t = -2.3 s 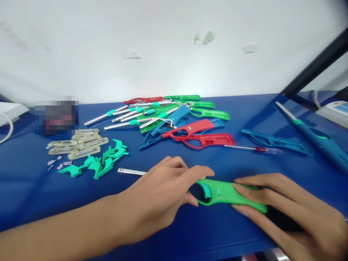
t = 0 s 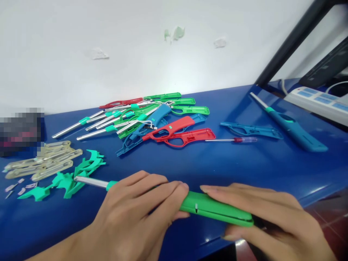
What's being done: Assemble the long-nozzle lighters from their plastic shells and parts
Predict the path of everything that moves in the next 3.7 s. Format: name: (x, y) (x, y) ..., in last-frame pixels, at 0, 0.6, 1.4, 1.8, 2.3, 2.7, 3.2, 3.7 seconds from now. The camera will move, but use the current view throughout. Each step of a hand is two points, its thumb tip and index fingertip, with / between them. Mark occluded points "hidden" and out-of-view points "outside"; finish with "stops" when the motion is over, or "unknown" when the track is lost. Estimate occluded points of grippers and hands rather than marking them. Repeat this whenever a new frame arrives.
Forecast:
green lighter body with metal nozzle: (185, 204) (182, 207) (185, 210) (181, 207) (181, 207) (181, 207) (176, 205) (176, 203)
green plastic shell half: (198, 202) (198, 205) (200, 210) (199, 209) (199, 208) (197, 209) (197, 213) (197, 210)
left hand: (181, 201)/(188, 193) (196, 210)/(195, 184) (195, 216)/(195, 188) (189, 213)/(193, 190) (188, 208)/(194, 190) (187, 211)/(195, 191) (202, 215)/(197, 191) (197, 207)/(196, 193)
right hand: (224, 226)/(212, 193) (232, 227)/(210, 203) (245, 242)/(212, 207) (230, 234)/(207, 210) (233, 236)/(209, 208) (225, 233)/(205, 204) (226, 232)/(206, 203) (228, 230)/(208, 202)

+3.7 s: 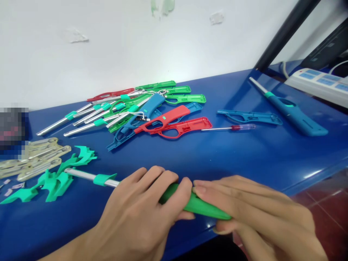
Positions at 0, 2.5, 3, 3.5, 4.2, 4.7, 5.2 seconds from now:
green lighter body with metal nozzle: (170, 196) (175, 203) (178, 202) (176, 202) (165, 196) (165, 194) (160, 194)
green plastic shell half: (191, 202) (190, 195) (189, 193) (189, 192) (188, 187) (181, 194) (180, 186)
left hand: (190, 200)/(191, 185) (180, 199)/(192, 209) unknown
right hand: (223, 219)/(202, 193) (232, 202)/(212, 192) (230, 202)/(210, 190) (224, 198)/(206, 186) (221, 189)/(206, 184) (209, 209)/(194, 190) (213, 205)/(204, 176)

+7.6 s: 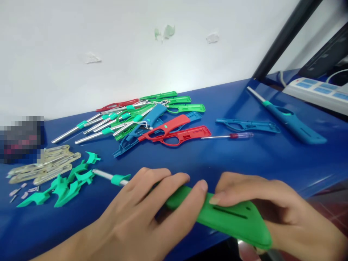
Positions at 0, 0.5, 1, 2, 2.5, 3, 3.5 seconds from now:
green lighter body with metal nozzle: (177, 202) (176, 204) (176, 209) (181, 223) (177, 217) (169, 202) (178, 211)
green plastic shell half: hidden hidden hidden (213, 210) (214, 209) (207, 193) (189, 202)
left hand: (174, 206)/(203, 191) (177, 199)/(210, 192) (199, 220)/(192, 188) (189, 218)/(203, 205) unknown

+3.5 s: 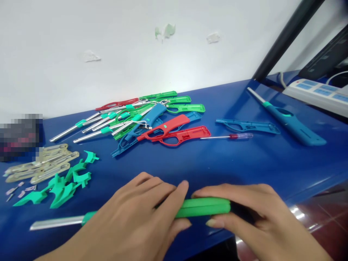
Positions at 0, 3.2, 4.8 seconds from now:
green lighter body with metal nozzle: (177, 212) (180, 198) (184, 189)
green plastic shell half: (188, 203) (192, 195) (194, 193)
left hand: (190, 218)/(191, 185) (168, 190)/(166, 205) (139, 165)/(155, 153)
right hand: (205, 218)/(197, 199) (214, 222)/(197, 205) unknown

